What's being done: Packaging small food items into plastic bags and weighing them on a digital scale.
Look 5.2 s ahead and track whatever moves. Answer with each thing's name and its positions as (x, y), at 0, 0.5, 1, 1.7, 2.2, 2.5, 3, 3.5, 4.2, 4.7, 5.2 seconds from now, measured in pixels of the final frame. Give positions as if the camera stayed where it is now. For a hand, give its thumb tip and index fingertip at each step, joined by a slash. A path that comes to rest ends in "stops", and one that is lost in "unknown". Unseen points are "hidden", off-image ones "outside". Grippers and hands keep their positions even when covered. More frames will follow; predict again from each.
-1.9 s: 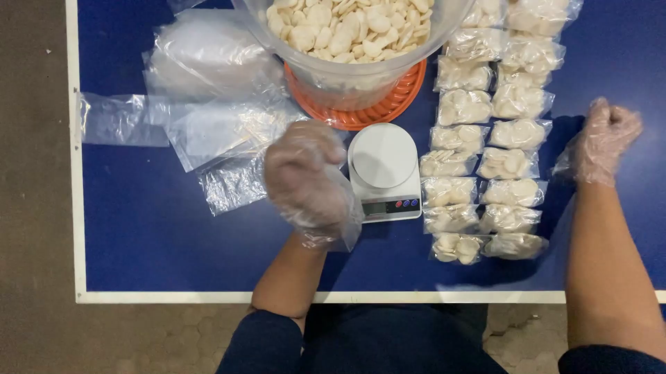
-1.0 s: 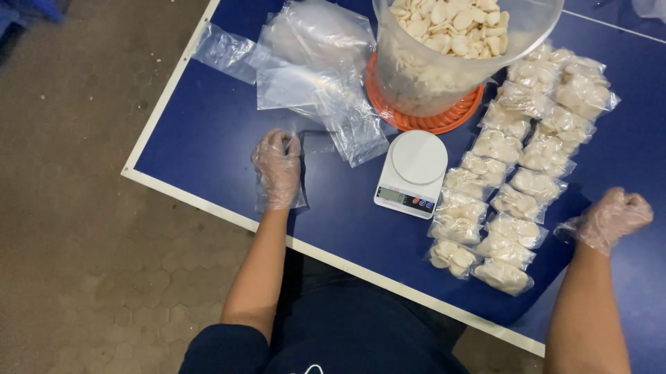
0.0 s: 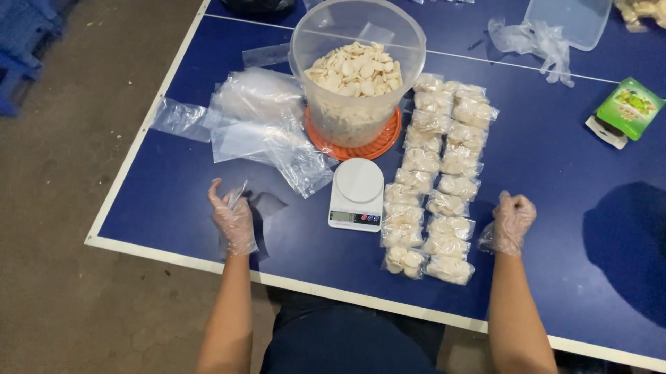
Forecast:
small clear plastic bag: (238, 195) (307, 173) (352, 136) (350, 99) (350, 120) (360, 125) (320, 155) (324, 196) (351, 183) (359, 155) (348, 175)
left hand: (240, 200)/(220, 182) (300, 174)/(277, 159) (369, 154)/(351, 106) (351, 122)/(337, 84) (348, 120)/(338, 111) (353, 126)/(344, 122) (345, 130)/(352, 120) (343, 150)/(355, 149) (340, 187)/(383, 141) (363, 169)/(382, 130) (359, 183)/(383, 156)
right hand: (502, 194)/(501, 207) (543, 184)/(532, 192) (387, 159)/(400, 140) (386, 162)/(389, 151) (376, 157)/(403, 132) (355, 150)/(371, 114) (343, 130)/(339, 140) (366, 152)/(363, 172) (448, 194)/(418, 193) (371, 160)/(371, 155) (377, 167)/(371, 162)

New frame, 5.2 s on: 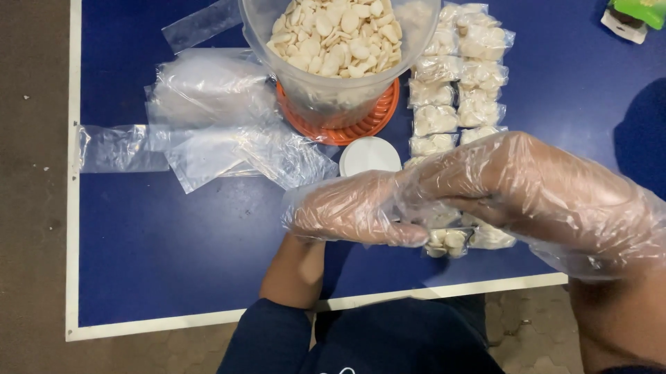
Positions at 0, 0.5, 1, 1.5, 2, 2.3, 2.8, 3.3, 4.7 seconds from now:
small clear plastic bag: (404, 203) (414, 193) (245, 129) (262, 111) (282, 130) (289, 125) (299, 125) (297, 125) (285, 110)
handful of pale crackers: hidden hidden hidden hidden (347, 44) (347, 20) outside (300, 123) hidden
left hand: (426, 214)/(440, 162) (430, 214)/(439, 160) (260, 124)/(229, 104) (280, 111)/(245, 94) (299, 120)/(274, 105) (301, 117)/(282, 100) (309, 115)/(295, 101) (327, 117)/(303, 101) (305, 116)/(275, 94)
right hand: (448, 188)/(424, 173) (487, 185)/(444, 177) (477, 139)/(460, 130) (369, 56)/(321, 17) (347, 72)/(335, 36) (341, 25)/(335, 19) (326, 4)/outside (310, 125)/(296, 120) (361, 76)/(312, 34)

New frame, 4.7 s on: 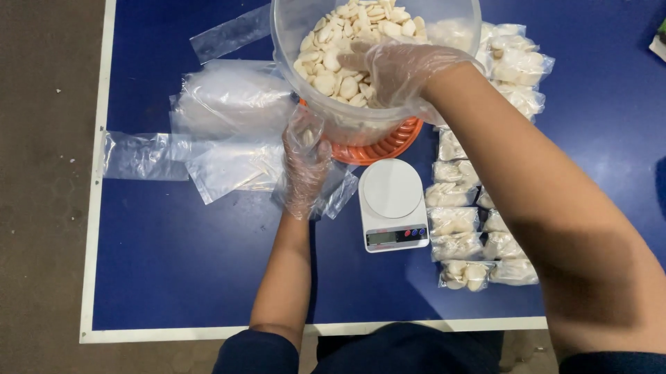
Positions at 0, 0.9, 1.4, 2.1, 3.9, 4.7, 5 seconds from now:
small clear plastic bag: (307, 133) (315, 139) (312, 146) (306, 139) (316, 149) (311, 147) (309, 144)
handful of pale crackers: hidden (371, 27) (317, 141) hidden hidden hidden hidden
left hand: (327, 141)/(297, 116) (329, 145)/(305, 116) (333, 144)/(310, 122) (317, 150)/(300, 121) (329, 149)/(314, 128) (321, 155)/(307, 126) (319, 152)/(307, 125)
right hand: (388, 105)/(339, 58) (361, 31)/(355, 22) (338, 150)/(318, 144) (356, 57)/(321, 8) (348, 103)/(333, 107) (348, 53)/(337, 8) (372, 100)/(336, 58)

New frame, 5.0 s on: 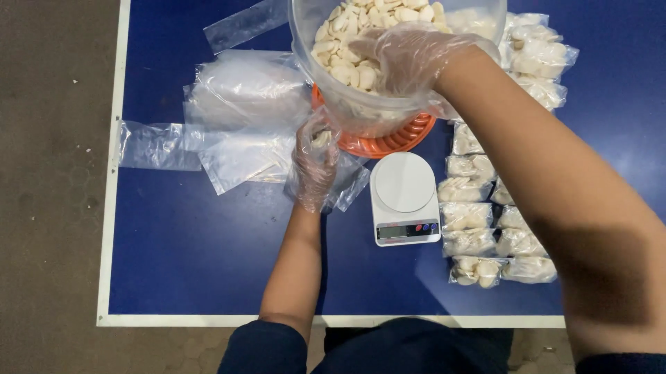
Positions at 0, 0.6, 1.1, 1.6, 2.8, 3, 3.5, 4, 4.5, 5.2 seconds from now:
left hand: (331, 143)/(319, 115) (334, 141)/(322, 115) (336, 137)/(324, 110) (340, 140)/(326, 116) (332, 137)/(334, 127) (336, 139)/(323, 110) (336, 136)/(326, 111) (337, 133)/(338, 117) (348, 147)/(325, 122) (336, 139)/(325, 114)
right hand: (386, 90)/(350, 47) (392, 75)/(348, 50) (364, 56)/(365, 55) unknown

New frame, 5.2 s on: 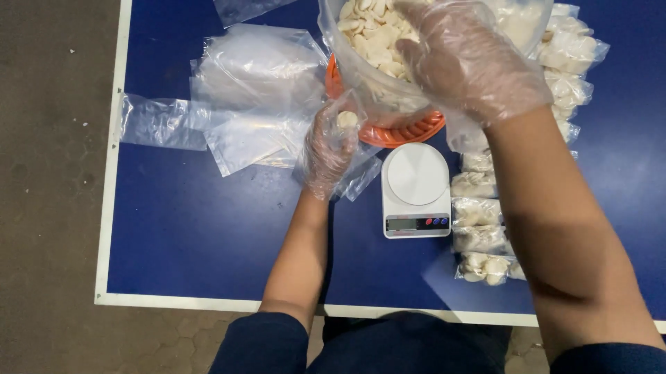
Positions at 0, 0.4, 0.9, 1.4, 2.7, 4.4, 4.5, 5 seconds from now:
handful of pale crackers: hidden hidden (397, 59) (392, 30) hidden hidden hidden hidden
right hand: (403, 37)/(395, 13) (407, 66)/(394, 60) (409, 84)/(393, 60) (394, 67)/(393, 50) (453, 36)/(453, 26) unknown

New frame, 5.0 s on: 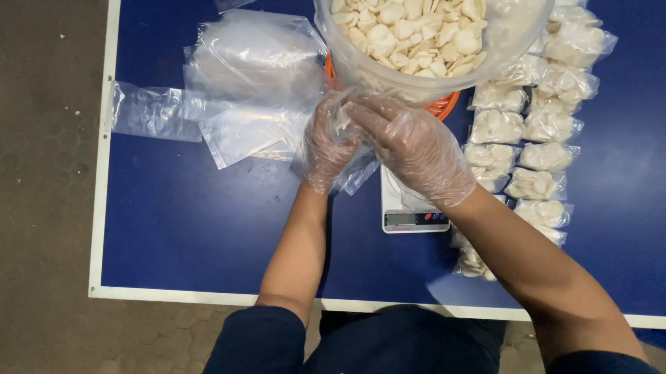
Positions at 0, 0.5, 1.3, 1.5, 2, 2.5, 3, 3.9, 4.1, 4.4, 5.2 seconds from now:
left hand: (366, 117)/(345, 94) (355, 114)/(341, 87) (354, 113)/(338, 87) (353, 113)/(337, 88) (355, 113)/(339, 90) (358, 115)/(341, 89) (358, 116)/(336, 93) (363, 116)/(336, 89) (356, 115)/(336, 88) stops
right hand: (361, 123)/(356, 110) (376, 59)/(404, 82) (394, 98)/(397, 88) (387, 95)/(427, 101) (396, 31)/(421, 33) (410, 31)/(406, 16) (407, 25)/(414, 22) (373, 115)/(363, 104) (400, 72)/(414, 18) (372, 105)/(381, 69) (417, 39)/(438, 43)

